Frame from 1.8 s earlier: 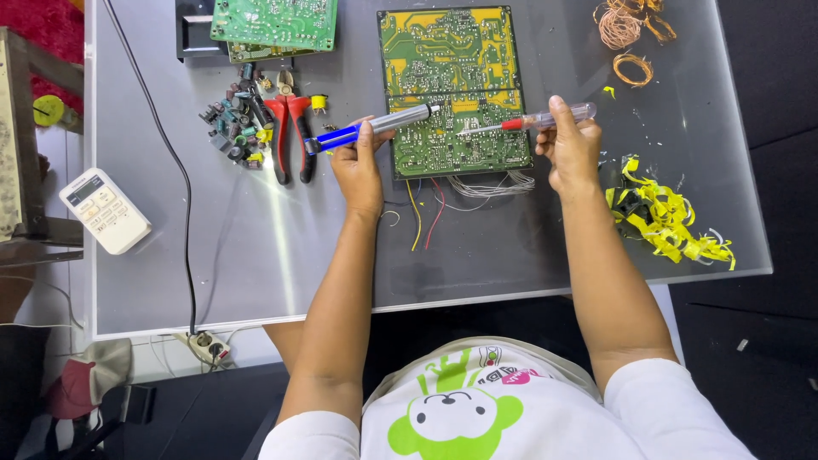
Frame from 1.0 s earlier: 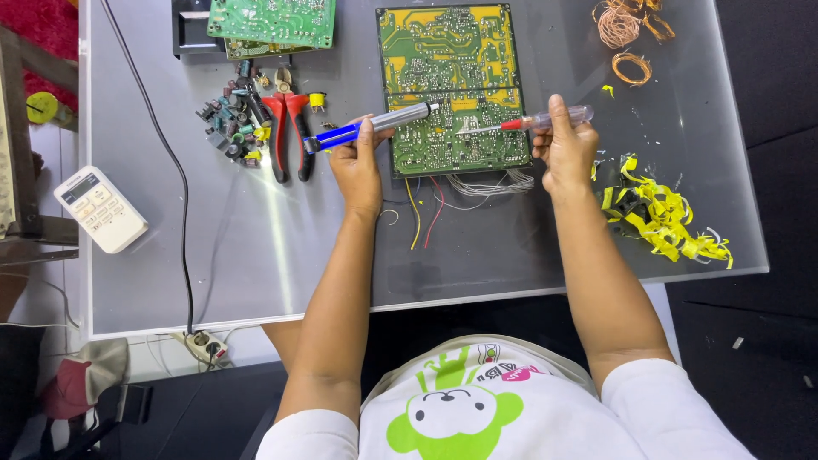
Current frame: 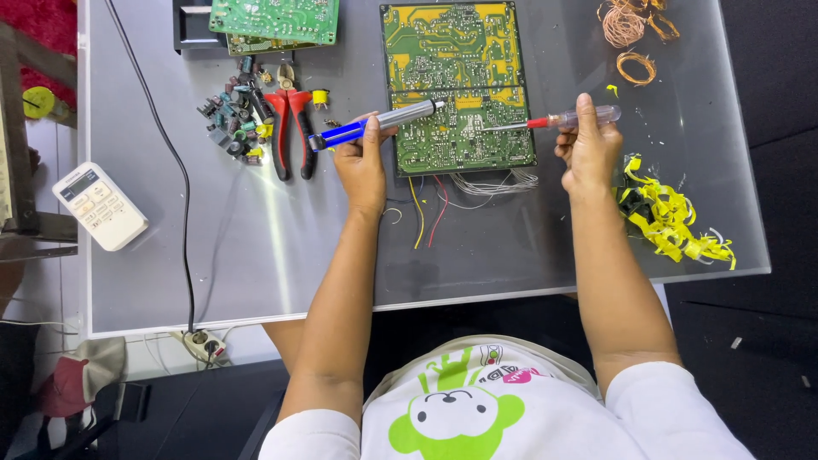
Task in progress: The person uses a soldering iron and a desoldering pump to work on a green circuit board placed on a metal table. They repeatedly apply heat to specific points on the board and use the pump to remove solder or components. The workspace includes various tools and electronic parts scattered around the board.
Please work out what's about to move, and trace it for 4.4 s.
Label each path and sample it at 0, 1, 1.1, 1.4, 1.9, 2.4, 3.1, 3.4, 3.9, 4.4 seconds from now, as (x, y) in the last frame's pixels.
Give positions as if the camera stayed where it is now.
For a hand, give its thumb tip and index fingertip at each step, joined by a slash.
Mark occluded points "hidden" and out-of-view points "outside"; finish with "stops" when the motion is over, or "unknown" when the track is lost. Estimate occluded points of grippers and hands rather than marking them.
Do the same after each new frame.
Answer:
screwdriver with clear and red handle: (552, 121) (546, 118) (546, 117) (536, 116) (524, 110) (517, 114) (500, 112) (516, 111) (511, 113) (522, 118)
right hand: (584, 95)/(578, 116) (579, 91)/(571, 114) (578, 90)/(570, 112) (566, 88)/(558, 112) (548, 81)/(546, 98) (540, 86)/(537, 107) (522, 84)/(515, 107) (539, 83)/(535, 103) (534, 84)/(527, 105) (548, 89)/(544, 108)

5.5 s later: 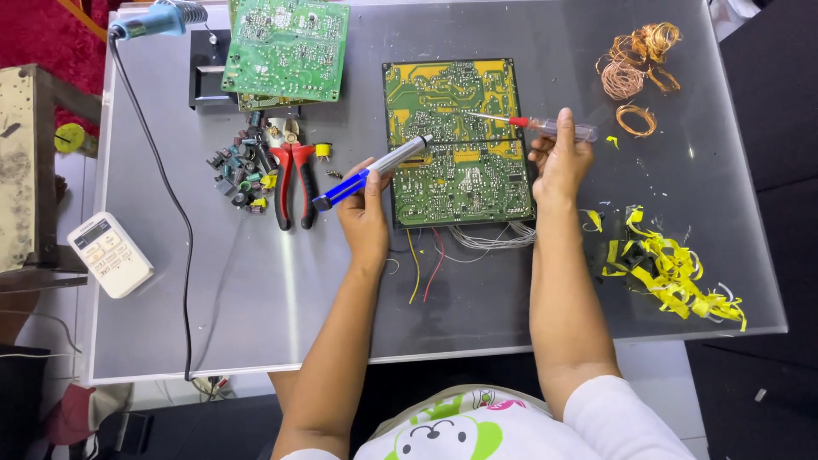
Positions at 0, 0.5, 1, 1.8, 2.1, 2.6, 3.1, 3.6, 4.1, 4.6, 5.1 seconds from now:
blue and silver desoldering pump: (372, 171) (371, 129) (352, 129) (330, 148) (324, 155) (322, 152) (319, 148) (331, 129) (366, 122) (370, 125) (377, 123)
screwdriver with clear and red handle: (533, 124) (532, 122) (529, 125) (527, 131) (525, 130) (525, 132) (523, 131) (523, 131) (516, 137) stops
left hand: (375, 172)/(373, 160) (373, 119)/(374, 113) (336, 125)/(343, 109) (259, 153)/(323, 160) (250, 157)/(314, 167) (250, 147)/(312, 165) (275, 141)/(297, 111) (331, 123)/(315, 102) (382, 119)/(363, 97) (382, 118)/(370, 110) (395, 119)/(377, 102)
right hand: (567, 111)/(555, 128) (566, 110)/(554, 126) (566, 111)/(555, 123) (565, 114)/(553, 126) (563, 113)/(551, 125) (562, 112)/(551, 125) (561, 112)/(550, 124) (559, 113)/(549, 125) (552, 116)/(546, 126) stops

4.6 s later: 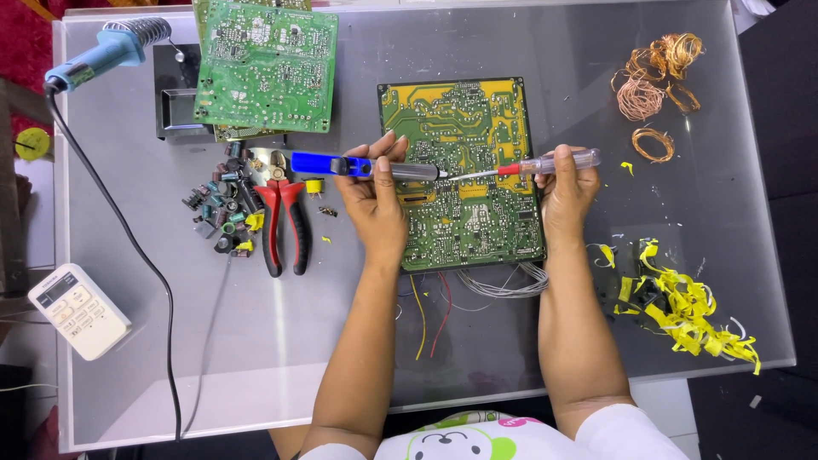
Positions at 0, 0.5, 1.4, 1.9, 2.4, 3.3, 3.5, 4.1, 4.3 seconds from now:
blue and silver desoldering pump: (369, 169) (377, 168) (362, 168) (331, 187) (336, 176) (344, 170) (348, 169) (340, 196) (341, 192)
left hand: (382, 161)/(368, 152) (398, 163)/(377, 145) (349, 167)/(356, 142) (243, 198)/(315, 200) (289, 169)/(307, 136) (338, 163)/(324, 137) (349, 161)/(336, 135) (255, 195)/(320, 207) (275, 179)/(314, 161)
right hand: (563, 145)/(557, 155) (563, 144)/(557, 154) (564, 143)/(558, 152) (567, 143)/(560, 153) (566, 142)/(558, 150) (579, 142)/(561, 158) stops

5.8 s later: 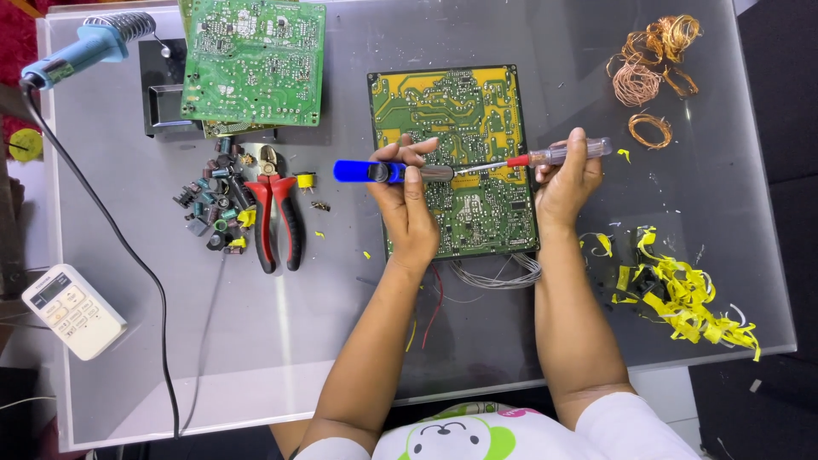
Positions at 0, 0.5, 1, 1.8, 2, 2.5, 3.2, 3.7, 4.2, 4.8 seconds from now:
blue and silver desoldering pump: (397, 172) (369, 185) (359, 186) (358, 197) (353, 207) (354, 214) (361, 216) (358, 212) (370, 192) (396, 185)
screwdriver with clear and red handle: (534, 158) (532, 160) (529, 158) (524, 159) (531, 174) (518, 196) (516, 203) stops
left hand: (408, 169)/(396, 147) (286, 202)/(369, 184) (322, 160)/(333, 129) (365, 189)/(341, 161) (356, 202)/(332, 179) (355, 207)/(344, 192) (369, 209)/(361, 196) (362, 204)/(352, 189) (381, 184)/(372, 166) (413, 180)/(406, 159)
right hand: (579, 133)/(561, 148) (576, 134)/(558, 150) (572, 132)/(556, 147) (567, 136)/(552, 149) (576, 156)/(561, 167) (553, 183)/(547, 187) (549, 193)/(543, 196) (548, 197)/(544, 197) stops

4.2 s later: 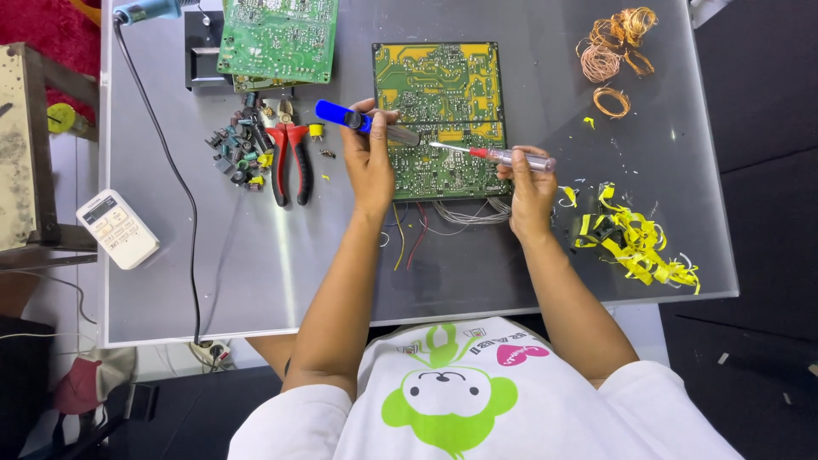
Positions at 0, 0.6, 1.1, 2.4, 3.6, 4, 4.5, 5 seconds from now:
blue and silver desoldering pump: (369, 125) (390, 118) (379, 106) (365, 108) (376, 114) (372, 113) (355, 114) (343, 128)
screwdriver with clear and red handle: (493, 155) (493, 153) (495, 153) (493, 158) (475, 168) (476, 169) (483, 169) (480, 177)
left hand: (378, 118)/(371, 103) (404, 114)/(398, 96) (374, 94)/(389, 82) (378, 104)/(358, 73) (386, 108)/(372, 79) (371, 102)/(378, 81) (340, 92)/(345, 61) (335, 119)/(340, 94)
right hand: (518, 151)/(515, 148) (520, 149)/(517, 147) (519, 147)/(517, 145) (511, 159)/(515, 151) (486, 178)/(494, 163) (489, 179)/(495, 164) (499, 179)/(503, 165) (493, 191)/(498, 176)

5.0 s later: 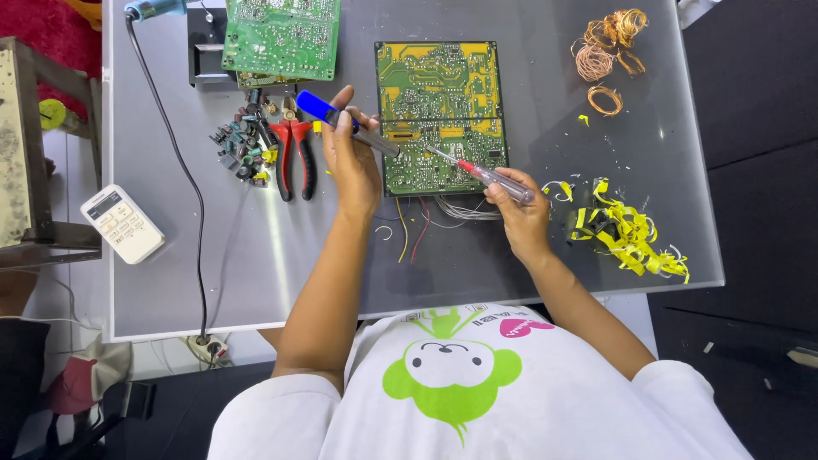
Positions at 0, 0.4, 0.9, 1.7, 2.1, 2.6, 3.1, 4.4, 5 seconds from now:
blue and silver desoldering pump: (350, 125) (344, 134) (356, 123) (369, 107) (346, 117) (354, 107) (372, 108) (350, 115) (333, 109)
screwdriver with clear and red handle: (481, 172) (479, 175) (478, 173) (478, 172) (476, 170) (474, 173) (473, 173) (501, 160) (488, 163)
left hand: (343, 116)/(347, 92) (348, 127)/(338, 108) (361, 114)/(349, 95) (372, 100)/(379, 84) (321, 90)/(350, 79) (352, 92)/(353, 75) (379, 95)/(376, 78) (314, 110)/(379, 115) (320, 99)/(337, 78)
right hand: (493, 186)/(498, 172) (490, 191)/(496, 175) (491, 189)/(494, 174) (491, 186)/(494, 172) (490, 186)/(492, 172) (485, 191)/(489, 175) (485, 191)/(490, 175) (522, 168)/(518, 158) (507, 172)/(506, 161)

